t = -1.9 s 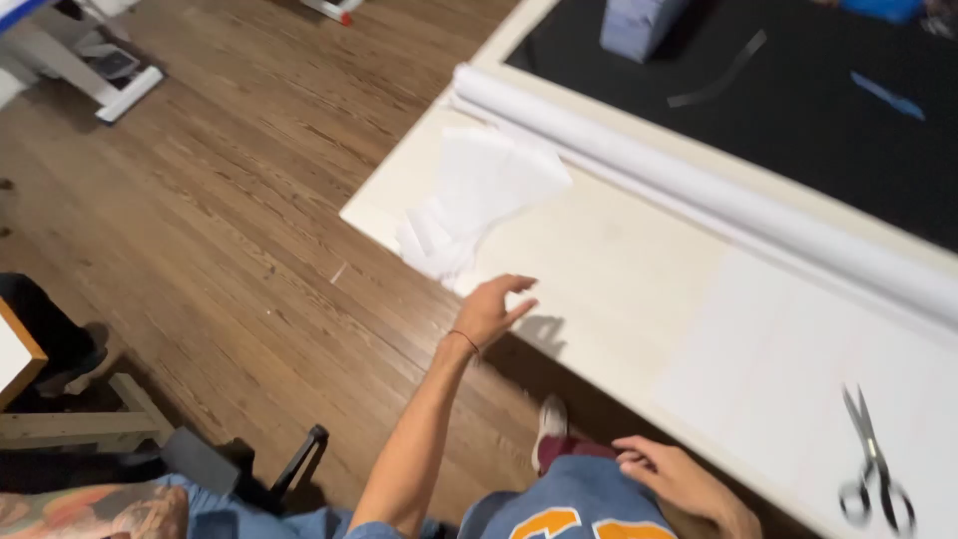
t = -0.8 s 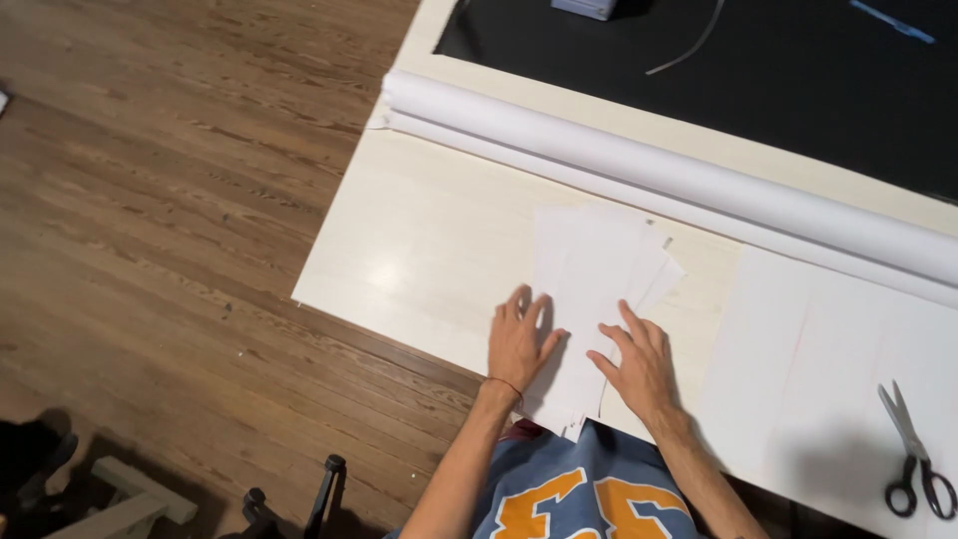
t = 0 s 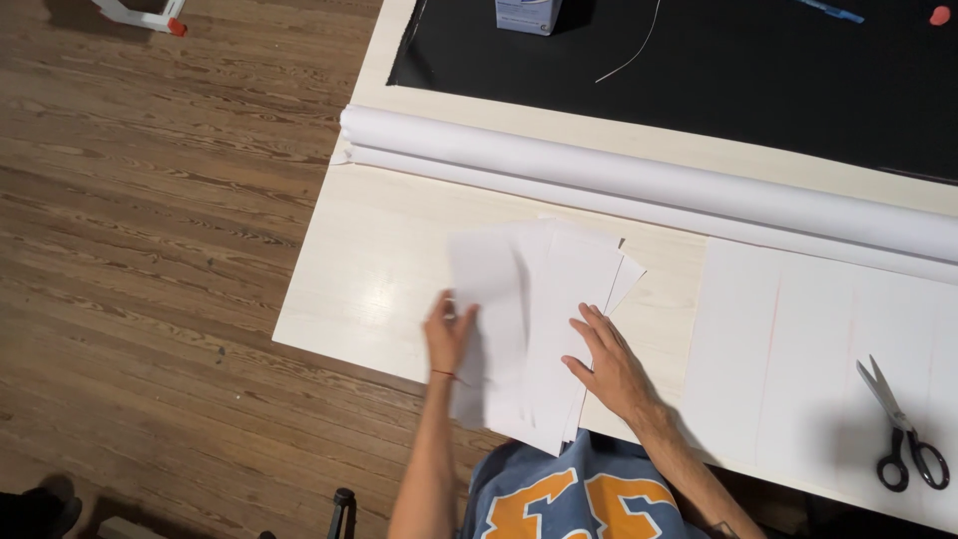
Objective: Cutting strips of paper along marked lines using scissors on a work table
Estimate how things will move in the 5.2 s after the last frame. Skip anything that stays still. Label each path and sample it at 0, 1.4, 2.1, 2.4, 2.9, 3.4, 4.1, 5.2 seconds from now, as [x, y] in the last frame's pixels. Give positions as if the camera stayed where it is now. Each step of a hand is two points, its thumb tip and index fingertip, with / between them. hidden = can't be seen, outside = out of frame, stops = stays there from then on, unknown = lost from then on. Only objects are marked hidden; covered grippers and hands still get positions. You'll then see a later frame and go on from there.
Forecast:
stack of white paper strips: [561, 326] [554, 326] [543, 330] [541, 332] [538, 326] [534, 335] [527, 330] [523, 319]
left hand: [477, 306]/[454, 292] [492, 315]/[479, 295] [424, 270]/[392, 246] [549, 297]/[510, 250] [396, 281]/[386, 270] [456, 263]/[428, 232] [382, 271]/[362, 261] [379, 256]/[346, 232]
right hand: [564, 358]/[572, 323] [580, 264]/[581, 242] [591, 267]/[606, 236] [596, 260]/[583, 247] [580, 273]/[597, 239] [584, 251]/[583, 249] [536, 268]/[553, 216] [575, 224]/[579, 223]

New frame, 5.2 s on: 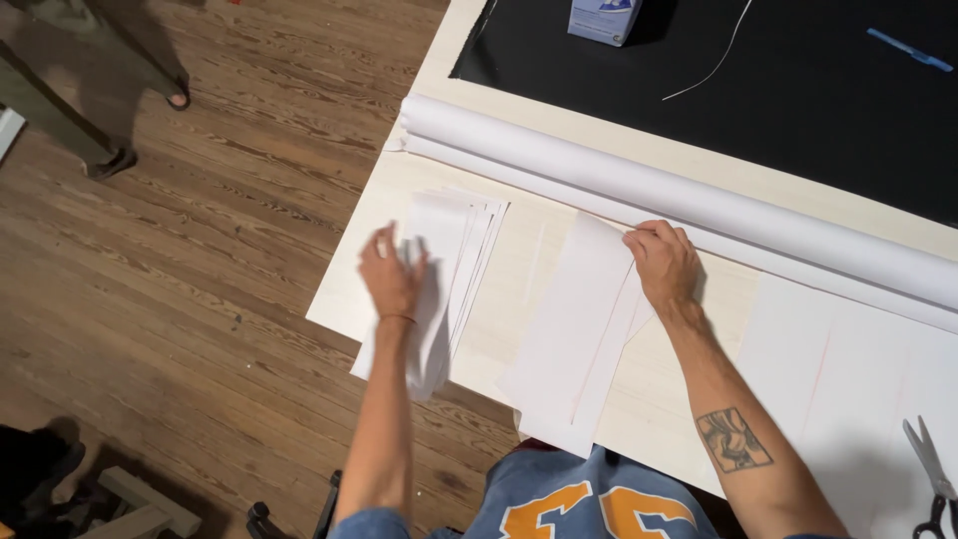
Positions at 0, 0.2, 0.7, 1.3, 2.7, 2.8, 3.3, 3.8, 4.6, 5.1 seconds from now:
stack of white paper strips: [576, 332] [432, 289] [432, 289] [432, 289] [415, 302] [417, 299] [422, 300] [413, 295] [420, 281] [414, 282]
left hand: [421, 248]/[392, 221] [539, 295]/[501, 238] [435, 287]/[407, 269] [546, 339]/[539, 342] [482, 346]/[428, 286] [471, 338]/[421, 279] [460, 324]/[418, 257] [457, 385]/[398, 317] [439, 385]/[385, 329] [433, 363]/[356, 342]
right hand: [624, 239]/[629, 238] [612, 249]/[597, 249] [608, 301]/[636, 254] [671, 247]/[640, 252] [497, 307]/[501, 269] [496, 332]/[498, 291] [465, 306]/[475, 271] [504, 237]/[451, 199] [493, 230]/[451, 200] [464, 227]/[453, 180]

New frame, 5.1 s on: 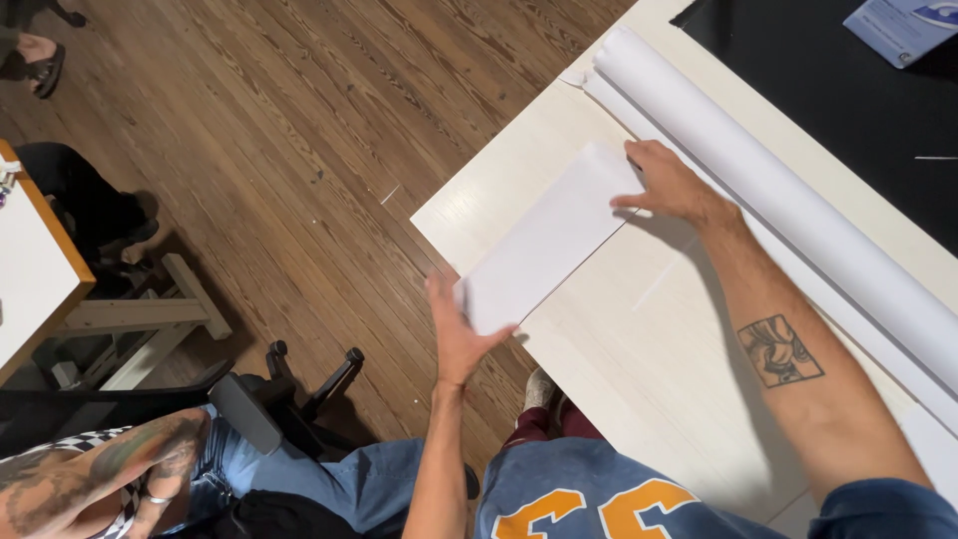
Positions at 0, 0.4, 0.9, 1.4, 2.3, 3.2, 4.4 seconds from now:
white paper sheet with red lines: [931, 449] [931, 449] [931, 449] [931, 449] [931, 449] [931, 449] outside
left hand: [519, 325]/[450, 265] [461, 297]/[450, 298] [460, 288]/[453, 282] [460, 289]/[460, 291] outside/[658, 525] [674, 506]/[672, 484] outside
right hand: [612, 202]/[623, 145] [613, 184]/[621, 151] [613, 179]/[610, 153] [652, 232]/[654, 211] outside/[775, 529] outside outside

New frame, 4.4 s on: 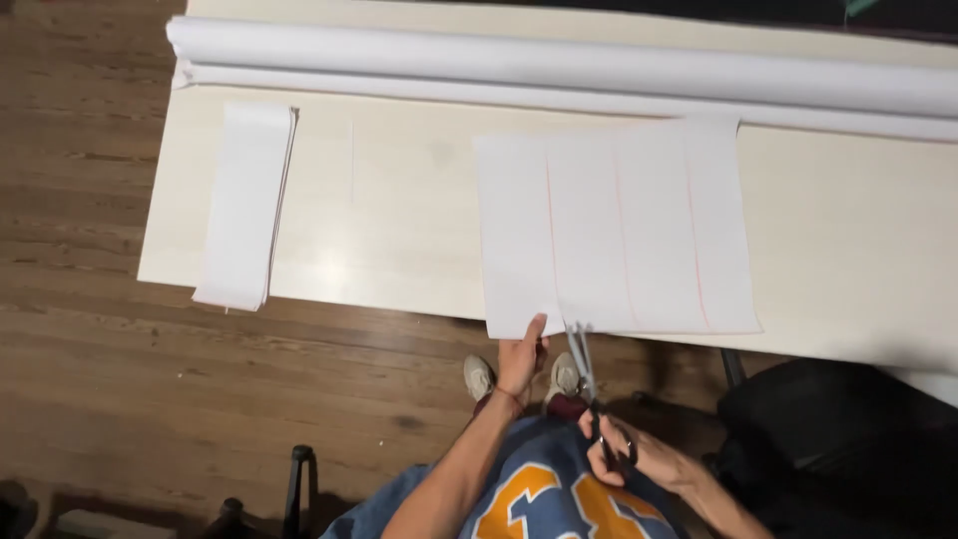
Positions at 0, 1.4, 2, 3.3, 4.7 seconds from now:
black-handled scissors: [591, 397] [553, 359] [549, 358] [539, 350] [538, 335]
white paper sheet with red lines: [617, 231] [579, 228] [567, 226] stops
left hand: [541, 315]/[542, 338] [532, 332]/[541, 359] [529, 334]/[537, 361] [535, 342]/[527, 338] [556, 344]/[523, 335]
right hand: [603, 420]/[590, 444] [550, 380]/[553, 440] [547, 389]/[544, 409] [537, 384]/[537, 400] [535, 365]/[535, 381]

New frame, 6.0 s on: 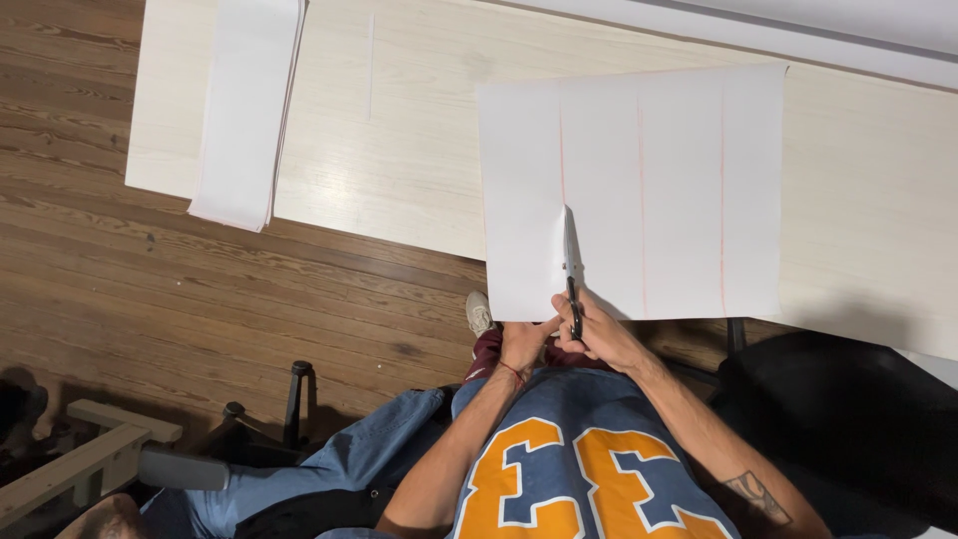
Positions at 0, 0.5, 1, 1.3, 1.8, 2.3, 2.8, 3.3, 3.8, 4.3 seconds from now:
black-handled scissors: [573, 273] [573, 253] [574, 238] [577, 223] [577, 206] [576, 189] [575, 170] [578, 147] [687, 169] [669, 179]
white paper sheet with red lines: [633, 198] [635, 202] [640, 207] [642, 211] [644, 212] [643, 216] [644, 214] [647, 218] [665, 200] [665, 200]
single white paper strip: hidden hidden hidden hidden hidden hidden hidden [530, 223] [520, 213] [369, 150]
left hand: [577, 314]/[542, 293] [574, 315]/[548, 303] [582, 321]/[555, 310] [584, 324]/[555, 312] [584, 330]/[558, 317] [586, 334]/[555, 321] [585, 334]/[557, 322] [584, 331]/[557, 319] [518, 285]/[510, 285] [356, 238]/[359, 234]
right hand: [554, 293]/[555, 311] [555, 274]/[557, 291] [555, 256]/[557, 271] [557, 239]/[560, 259] [556, 220]/[561, 242] [554, 203]/[562, 227] [554, 181]/[562, 206] [561, 162]/[565, 184] [677, 220]/[694, 198] [660, 226]/[684, 200]

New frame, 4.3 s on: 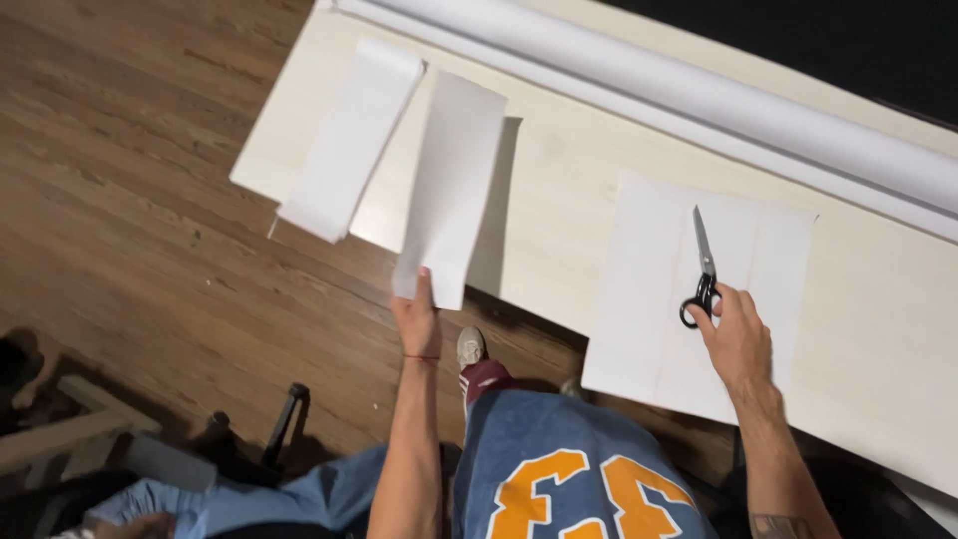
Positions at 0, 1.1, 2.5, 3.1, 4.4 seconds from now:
black-handled scissors: [705, 269] [592, 220] [587, 221] stops
white paper sheet with red lines: [699, 299] [699, 299] [699, 299] [699, 299] [571, 248]
single white paper strip: [452, 190] [333, 128] [343, 140] stops
left hand: [422, 261]/[424, 259] [388, 169]/[320, 100] [403, 122]/[368, 81] [456, 153]/[465, 152] [455, 302]/[444, 318]
right hand: [692, 310]/[717, 291] [574, 253]/[599, 241] [564, 252]/[590, 239] [558, 256]/[586, 235] [562, 265]/[582, 253]

